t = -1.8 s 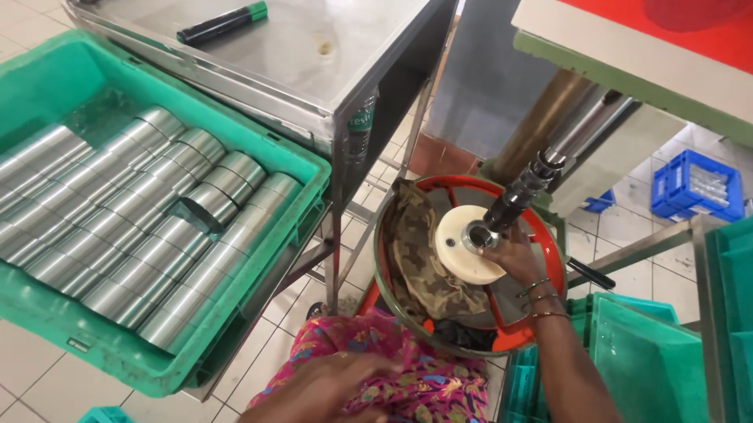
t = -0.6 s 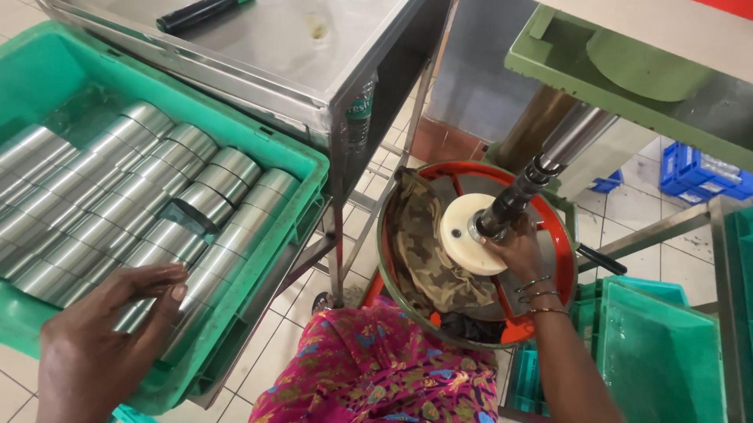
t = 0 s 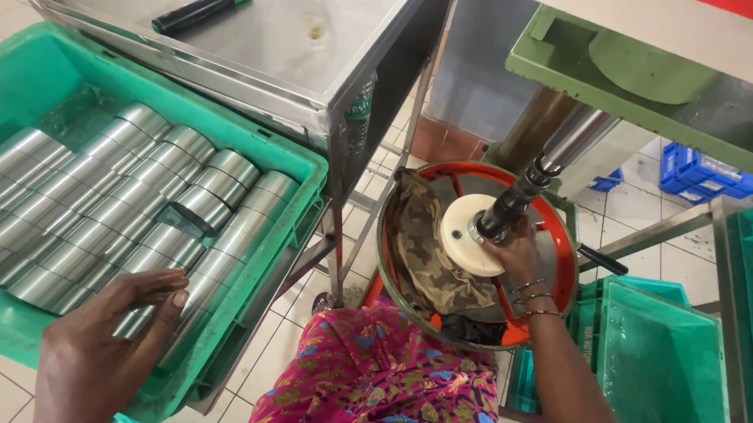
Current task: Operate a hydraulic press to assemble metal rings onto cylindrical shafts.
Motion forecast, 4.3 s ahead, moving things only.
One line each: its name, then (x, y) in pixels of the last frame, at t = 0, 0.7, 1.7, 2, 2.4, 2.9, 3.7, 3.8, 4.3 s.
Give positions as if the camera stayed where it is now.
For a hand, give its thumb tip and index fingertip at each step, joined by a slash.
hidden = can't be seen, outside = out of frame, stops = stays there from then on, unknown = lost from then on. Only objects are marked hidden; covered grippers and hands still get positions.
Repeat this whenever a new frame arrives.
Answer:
left hand: (180, 298)/(173, 276) (181, 300)/(174, 276) (183, 303)/(177, 280) (181, 304)/(175, 285) (184, 302)/(177, 279) (181, 302)/(174, 281) (179, 303)/(172, 277) (179, 302)/(172, 277) (187, 285)/(188, 263)

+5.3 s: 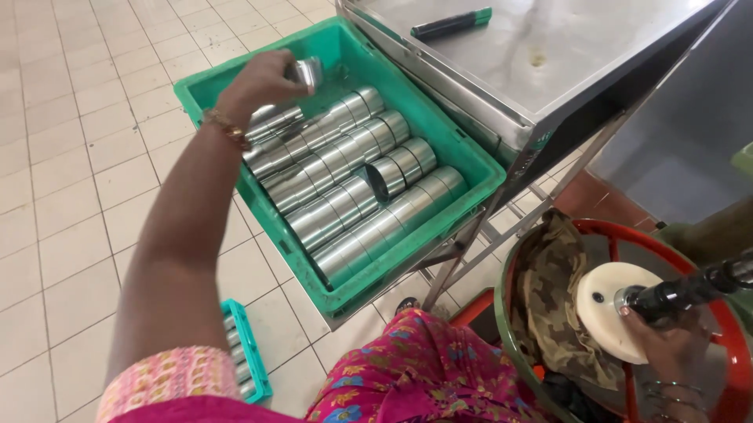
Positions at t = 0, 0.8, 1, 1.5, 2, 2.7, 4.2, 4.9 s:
shiny steel ring: (632, 304) (609, 296) (609, 292) (606, 294) (613, 297) stops
shiny steel ring: (306, 75) (539, 321) (544, 311) stops
left hand: (309, 89)/(297, 76) (531, 303)/(536, 327) (544, 304)/(540, 321) (533, 305)/(529, 293) (547, 339)/(542, 285) stops
right hand: (625, 310)/(659, 300) (598, 300)/(636, 290) (597, 300)/(640, 288) (594, 303)/(638, 289) (599, 304)/(645, 293) (599, 303)/(648, 293) (597, 304)/(648, 293) (603, 300)/(649, 287)

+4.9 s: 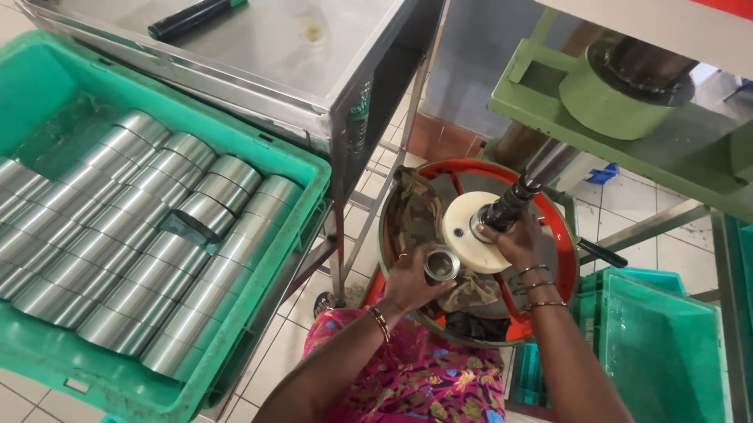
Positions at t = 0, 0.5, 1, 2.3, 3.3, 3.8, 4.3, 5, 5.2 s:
shiny steel ring: (485, 224) (485, 224) (483, 224) (489, 230) (510, 247) (571, 275) outside outside outside
shiny steel ring: (441, 264) (442, 263) (440, 260) (433, 227) (464, 228) (485, 228) (481, 227) (473, 225) (484, 228)
left hand: (453, 284)/(431, 244) (453, 284)/(430, 241) (451, 282)/(431, 236) (448, 245)/(423, 201) (472, 248)/(460, 201) (485, 249)/(484, 201) (483, 248)/(473, 199) (477, 244)/(468, 195) (488, 251)/(476, 201)
right hand: (478, 230)/(505, 203) (477, 229)/(501, 205) (477, 230)/(503, 207) (475, 244)/(506, 211) (491, 260)/(528, 225) (573, 274)/(589, 258) outside outside unknown

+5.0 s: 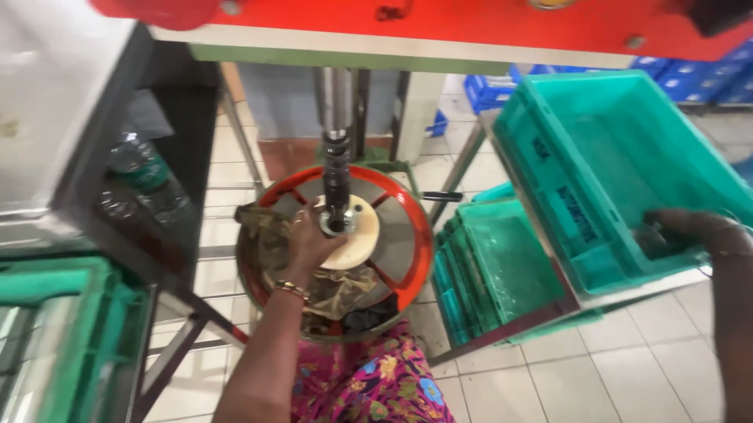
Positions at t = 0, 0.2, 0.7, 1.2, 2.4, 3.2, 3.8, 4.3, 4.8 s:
shiny steel ring: (651, 240) (666, 248) hidden hidden hidden hidden hidden hidden hidden
shiny steel ring: (338, 223) (347, 222) (355, 224) (358, 211) (349, 212) stops
left hand: (349, 238)/(320, 200) (360, 240)/(330, 201) (356, 249)/(329, 204) outside outside outside outside outside outside

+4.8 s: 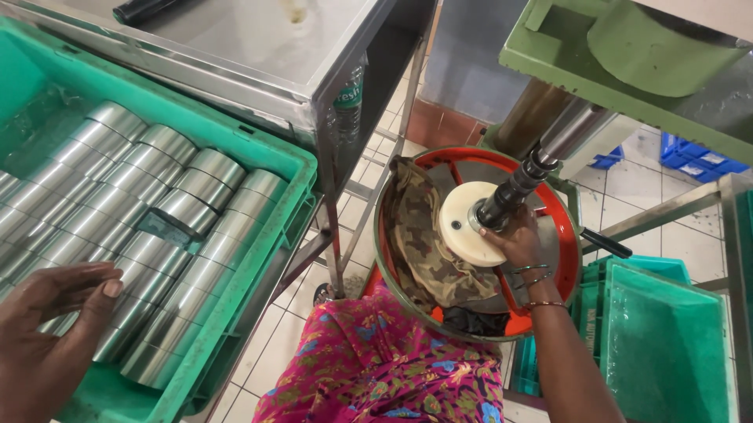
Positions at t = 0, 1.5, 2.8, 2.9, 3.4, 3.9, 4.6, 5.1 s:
shiny steel ring: (481, 215) (482, 216) (495, 209) (495, 208) (494, 212) (480, 213) stops
shiny steel ring: (6, 184) hidden (58, 162) (46, 149) (153, 236) (436, 272) (427, 248) (427, 250)
left hand: (115, 284)/(100, 271) (119, 284)/(102, 268) (14, 144)/(10, 143) (19, 157)/(5, 140) (64, 251)/(160, 252) (440, 266)/(432, 267) (438, 276)/(423, 227) (442, 270)/(417, 228)
right hand: (479, 234)/(502, 204) (479, 232)/(512, 201) (493, 216)/(517, 197) (492, 214)/(515, 195) (490, 221)/(517, 194) (473, 224)/(500, 204) stops

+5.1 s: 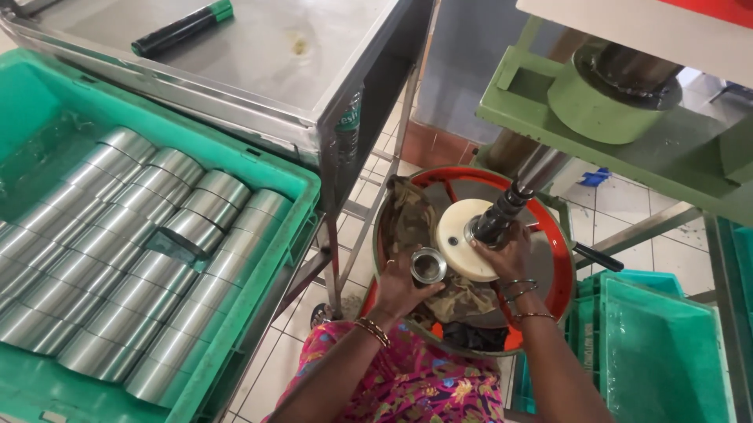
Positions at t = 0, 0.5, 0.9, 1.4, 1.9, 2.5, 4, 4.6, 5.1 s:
shiny steel ring: (427, 267) (429, 263) (429, 264) (429, 262) (429, 263) (430, 263) (429, 263) (429, 248) (430, 242)
left hand: (442, 287)/(417, 245) (444, 284)/(418, 243) (445, 285)/(418, 245) (444, 283)/(418, 244) (445, 283)/(417, 244) (445, 281)/(419, 243) (443, 280)/(418, 240) (446, 267)/(418, 225) (447, 260)/(417, 218)

